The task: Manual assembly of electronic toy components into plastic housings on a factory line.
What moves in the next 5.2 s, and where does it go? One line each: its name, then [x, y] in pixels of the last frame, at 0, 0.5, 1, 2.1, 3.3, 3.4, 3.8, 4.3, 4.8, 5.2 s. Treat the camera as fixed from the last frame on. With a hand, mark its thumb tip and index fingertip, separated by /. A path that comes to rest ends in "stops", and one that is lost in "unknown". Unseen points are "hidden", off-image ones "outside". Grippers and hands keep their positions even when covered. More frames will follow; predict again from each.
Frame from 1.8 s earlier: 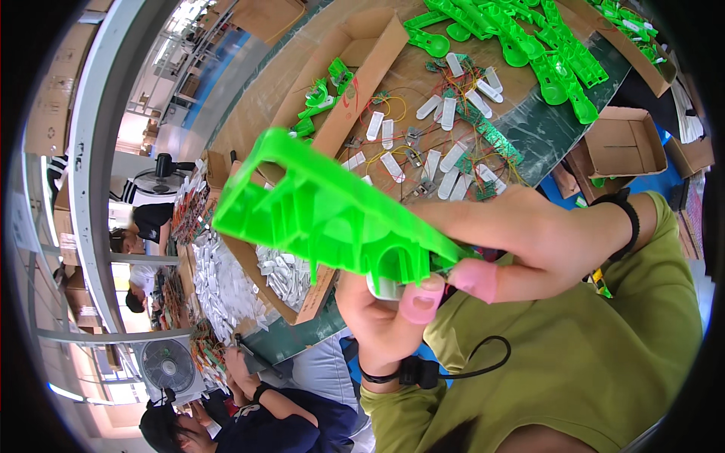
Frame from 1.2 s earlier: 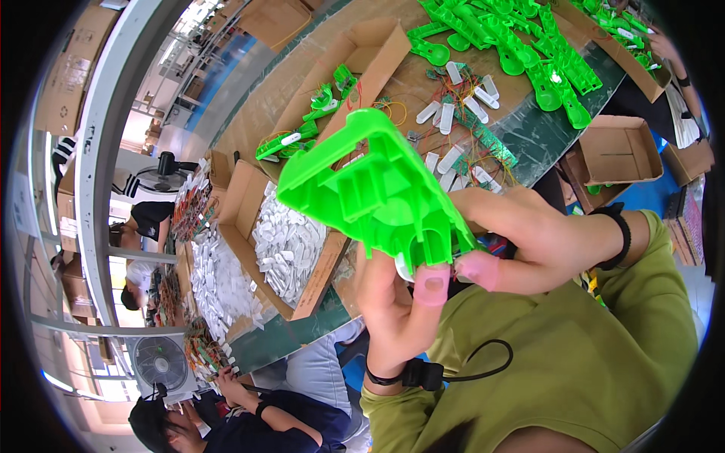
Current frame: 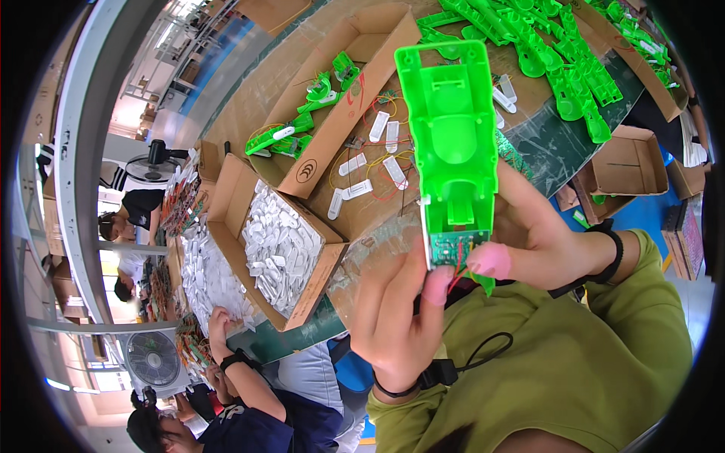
green plastic housing: [453, 159] [466, 193] [434, 292] [465, 189] [432, 297] [437, 301] [409, 249] [371, 29] stops
green plastic housing: [589, 112] [589, 112] [589, 112] [589, 112] [589, 112] [589, 112] [589, 112] [589, 112] [589, 112] [573, 94]
small wired circuit board: [457, 248] hidden hidden [517, 237] hidden hidden hidden hidden hidden hidden
white oblong module with wires: hidden hidden hidden [352, 282] [429, 283] [433, 287] hidden hidden hidden hidden
left hand: [438, 261]/[413, 240] [462, 281]/[435, 263] [442, 271]/[420, 252] [346, 364]/[332, 198] [379, 321]/[429, 261] [397, 355]/[443, 269] [333, 263]/[356, 252] [305, 253]/[299, 234] [298, 264]/[292, 247] [288, 261]/[283, 244]
right hand: [480, 257]/[449, 177] [475, 274]/[455, 215] [461, 266]/[451, 226] [526, 202]/[486, 193] [491, 292]/[455, 277] [493, 292]/[457, 278] [435, 233]/[430, 231] [351, 16]/[365, 16] [571, 56]/[585, 57] [570, 104]/[578, 76]

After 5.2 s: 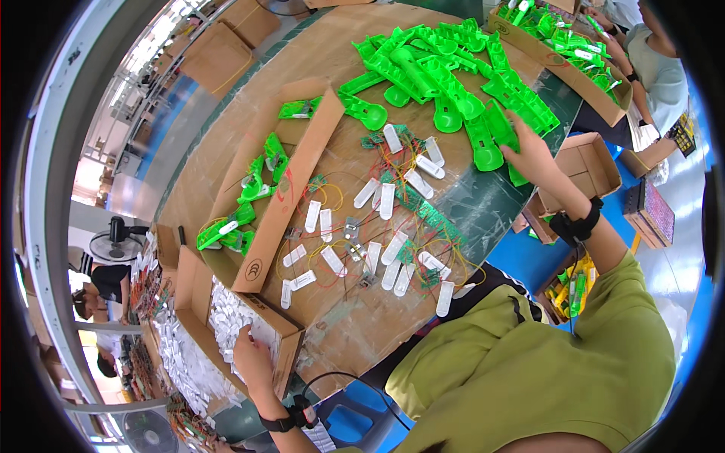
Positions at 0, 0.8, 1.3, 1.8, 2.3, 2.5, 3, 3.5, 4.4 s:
green plastic housing: [505, 140] [380, 280] [378, 282] [360, 304] [350, 299] [352, 299] [336, 323] [335, 325] [284, 339]
small white plastic button: hidden [370, 308] [376, 312] [362, 338] [362, 334] [362, 334] hidden hidden hidden
left hand: [256, 343]/[249, 327] [380, 328]/[365, 316] [378, 325]/[367, 317] [357, 341]/[357, 328] [372, 343]/[360, 341] [376, 343]/[362, 329] [339, 355]/[342, 323] [336, 352]/[339, 327] [306, 363]/[301, 335]
right hand: [504, 146]/[511, 114] [398, 306]/[378, 281] [396, 307]/[380, 292] [380, 323]/[358, 313] [373, 329]/[363, 299] [372, 330]/[362, 307] [368, 247]/[353, 234] [372, 273]/[349, 267] [312, 249]/[295, 244]

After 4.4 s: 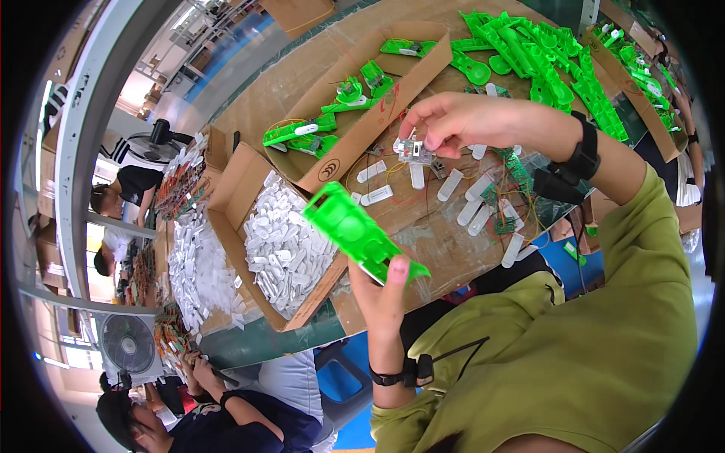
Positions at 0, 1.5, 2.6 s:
green plastic housing: [360, 234] [349, 240] [387, 194]
small wired circuit board: [413, 151] [493, 258] [442, 269]
left hand: [389, 258]/[379, 236] [483, 284]/[455, 251] [355, 255]/[424, 194]
right hand: [432, 145]/[408, 141] [512, 256]/[525, 244] [473, 274]/[488, 261]

